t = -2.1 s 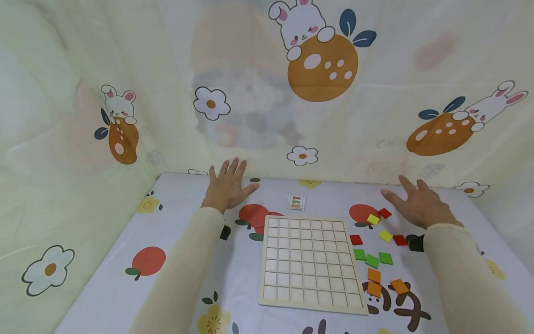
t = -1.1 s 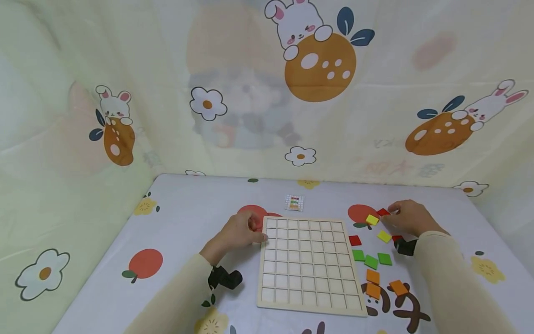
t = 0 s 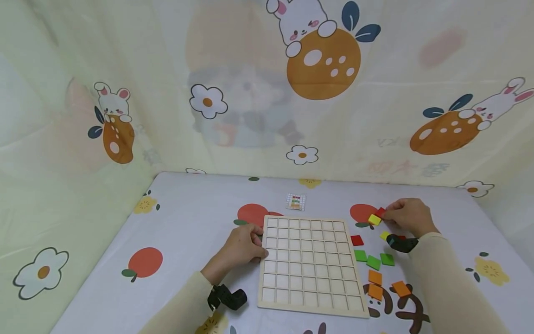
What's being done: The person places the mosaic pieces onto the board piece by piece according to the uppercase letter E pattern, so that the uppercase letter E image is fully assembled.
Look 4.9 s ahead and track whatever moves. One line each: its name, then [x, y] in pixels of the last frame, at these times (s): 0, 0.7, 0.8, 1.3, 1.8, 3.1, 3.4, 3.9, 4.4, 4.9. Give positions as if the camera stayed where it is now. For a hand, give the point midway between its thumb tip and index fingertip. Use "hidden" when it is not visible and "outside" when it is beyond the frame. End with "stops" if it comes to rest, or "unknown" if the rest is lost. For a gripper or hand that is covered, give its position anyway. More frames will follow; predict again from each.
red square tile: [380, 212] [385, 218] [386, 218] [383, 216] [355, 220] [321, 233] stops
right hand: [389, 213] [390, 219] [391, 220] [388, 221] [360, 222] [327, 232] stops

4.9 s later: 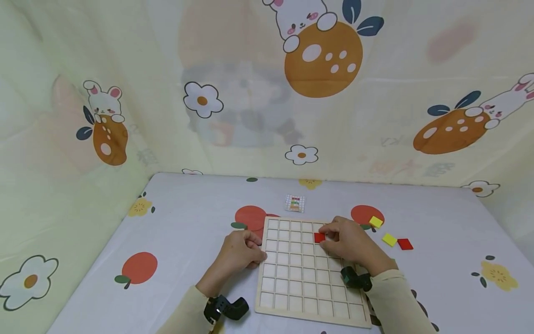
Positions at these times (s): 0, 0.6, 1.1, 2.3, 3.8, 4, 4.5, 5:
red square tile: [360, 244] [360, 244] [360, 244] [360, 245] [332, 237] [323, 235] [312, 235] [309, 236]
right hand: [326, 237] [330, 228] [359, 226] [366, 243] [337, 238] [329, 236] [319, 234] [317, 235]

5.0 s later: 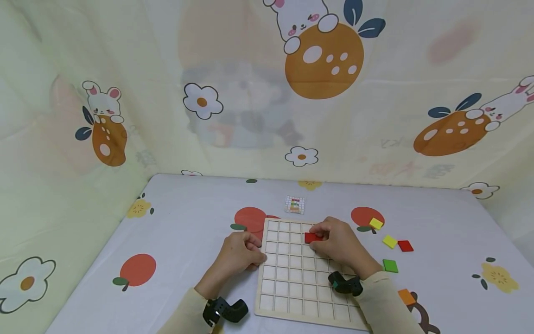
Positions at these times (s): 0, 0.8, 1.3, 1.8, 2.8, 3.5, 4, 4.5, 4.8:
red square tile: [406, 246] [406, 246] [406, 246] [406, 246] hidden [403, 244] [403, 249] [388, 250] [381, 248]
right hand: [317, 237] [315, 237] [315, 236] [315, 236] [366, 224] [406, 240] [406, 249] [394, 245] [387, 243]

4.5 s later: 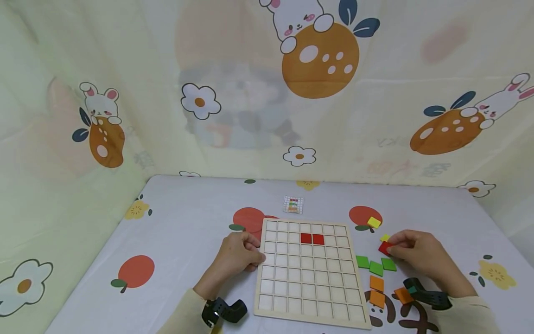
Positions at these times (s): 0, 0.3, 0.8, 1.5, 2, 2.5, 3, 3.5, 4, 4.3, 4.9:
red square tile: [386, 249] [379, 247] [365, 245] [319, 233] [299, 234] [296, 236] stops
right hand: [392, 243] [386, 242] [370, 238] [329, 228] [308, 228] [304, 229] [303, 230] [304, 229] [322, 215] [347, 211] [372, 217]

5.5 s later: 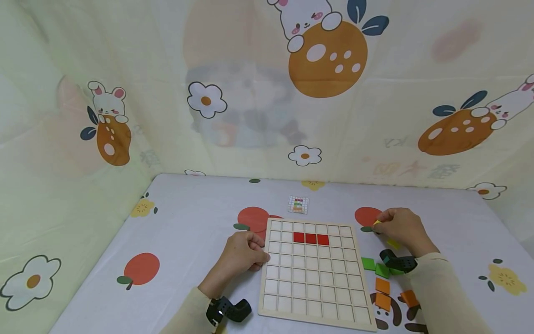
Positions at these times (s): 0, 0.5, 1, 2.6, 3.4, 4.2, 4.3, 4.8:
yellow square tile: [377, 223] [373, 223] [371, 227] [319, 242] [302, 246] stops
right hand: [381, 225] [376, 223] [375, 229] [325, 243] [310, 246] stops

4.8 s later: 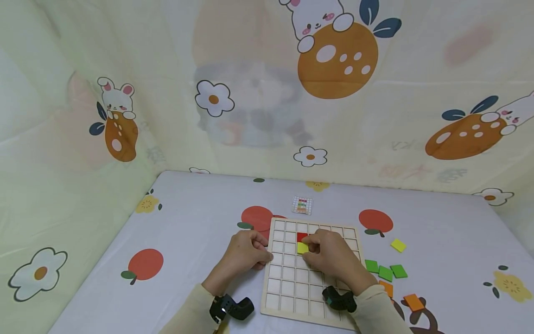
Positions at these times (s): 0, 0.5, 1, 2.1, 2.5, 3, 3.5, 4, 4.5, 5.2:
green square tile: [371, 266] [371, 266] [371, 266] [371, 266] [371, 266] [373, 267] [371, 264] [365, 263] [359, 261] [317, 258]
right hand: [311, 247] [311, 246] [310, 247] [370, 254] [375, 262] [375, 263] [375, 258] [369, 261] [361, 261] [322, 258]

